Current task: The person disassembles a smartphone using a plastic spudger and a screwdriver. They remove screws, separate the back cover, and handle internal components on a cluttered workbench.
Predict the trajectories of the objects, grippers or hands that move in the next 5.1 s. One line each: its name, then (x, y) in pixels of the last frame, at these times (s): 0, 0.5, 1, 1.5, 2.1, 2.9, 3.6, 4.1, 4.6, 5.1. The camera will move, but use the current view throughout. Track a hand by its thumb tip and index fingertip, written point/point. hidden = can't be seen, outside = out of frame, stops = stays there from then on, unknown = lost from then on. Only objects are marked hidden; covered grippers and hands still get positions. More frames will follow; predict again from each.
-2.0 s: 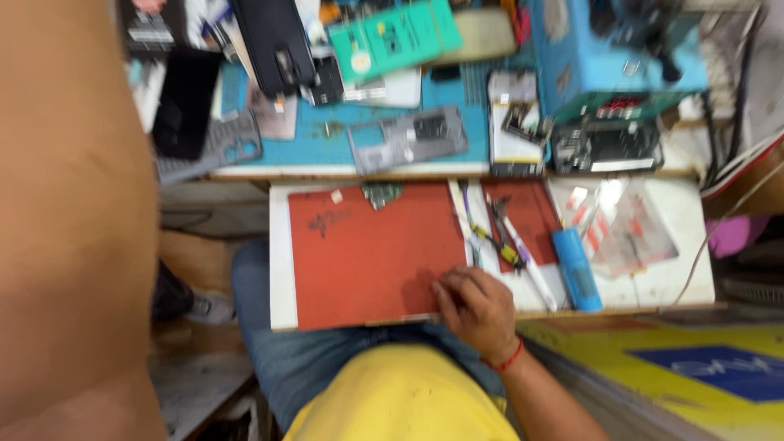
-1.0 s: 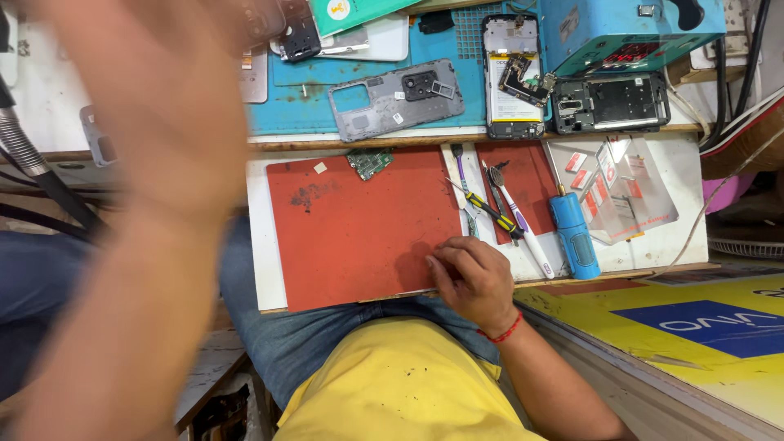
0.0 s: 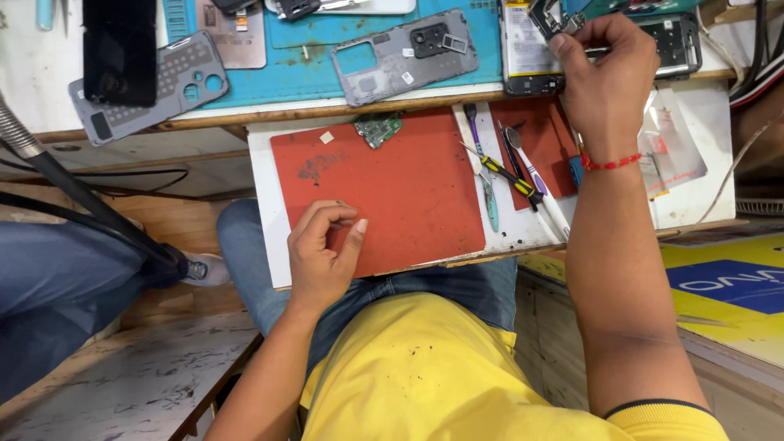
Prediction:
U-shaped phone motherboard: (554, 20) (401, 205) (399, 200) (405, 191) stops
black phone housing with silver edge: (668, 47) (668, 47) (668, 47) (668, 47) (663, 29) (647, 41) (652, 43) (677, 47) (563, 46) (544, 37)
left hand: (362, 222)/(351, 216) (365, 218)/(361, 194) (370, 213)/(368, 203) (377, 216)/(363, 184) (395, 223)/(372, 184) stops
right hand: (559, 43)/(576, 41) (411, 221)/(419, 219) (513, 159)/(516, 154) (647, 92)/(682, 42) (644, 92)/(677, 24) (643, 97)/(668, 33) (652, 97)/(681, 38) (678, 101)/(707, 80) (561, 101)/(598, 37) (539, 98)/(588, 32)

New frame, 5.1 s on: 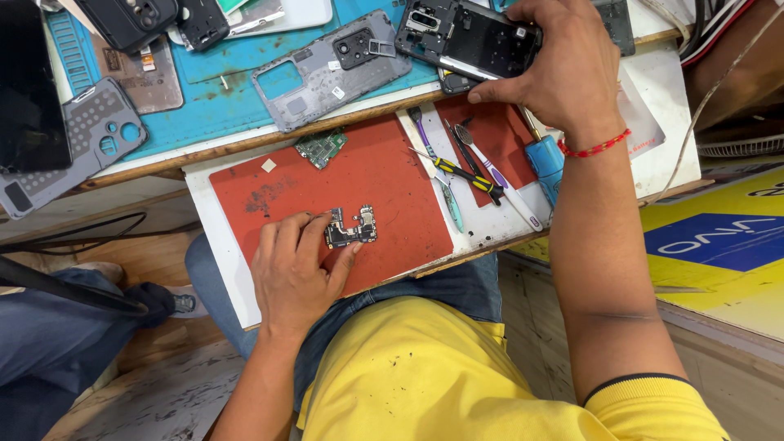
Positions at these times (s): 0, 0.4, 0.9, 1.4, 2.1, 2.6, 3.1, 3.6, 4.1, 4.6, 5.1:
U-shaped phone motherboard: (350, 230) (351, 230) (350, 232) (350, 230) (352, 229) (348, 231) (347, 237) (375, 234) (393, 203) (401, 196) (400, 195)
tiny phone camera module: hidden hidden hidden hidden hidden hidden (362, 209) (390, 182) (390, 173) stops
left hand: (356, 248)/(327, 219) (356, 247)/(327, 220) (353, 246)/(325, 219) (353, 242)/(326, 213) (356, 246)/(323, 211) (355, 248)/(321, 211) (357, 255)/(320, 224) (384, 253)/(351, 218) (398, 226)/(370, 188) (392, 218)/(373, 196) (390, 218)/(372, 195)
right hand: (484, 96)/(520, 21) (477, 103)/(515, 16) (632, 22)/(632, 10) (599, 21)/(611, 11) (628, 1)/(618, 8) (662, 39)/(650, 27) (370, 213)/(363, 206) (397, 181)/(392, 174) (397, 171)/(394, 166) (603, 39)/(610, 30) (561, 21)/(568, 4)

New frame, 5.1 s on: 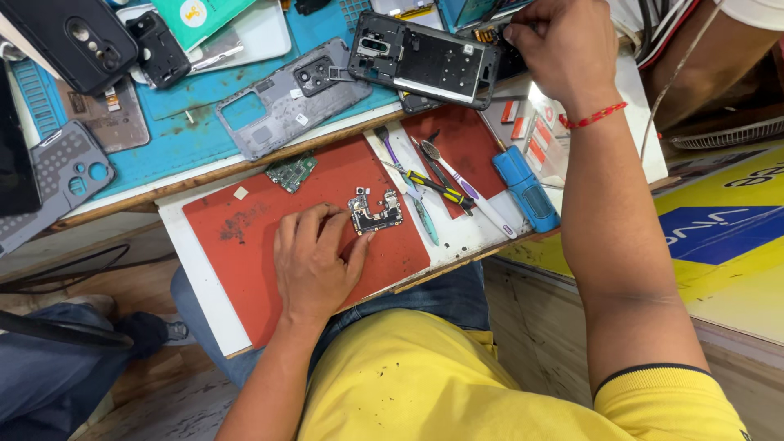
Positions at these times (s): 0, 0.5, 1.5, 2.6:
right hand: (516, 37)/(521, 21) (514, 43)/(522, 38) (514, 41)/(524, 36) (531, 25)/(533, 20)

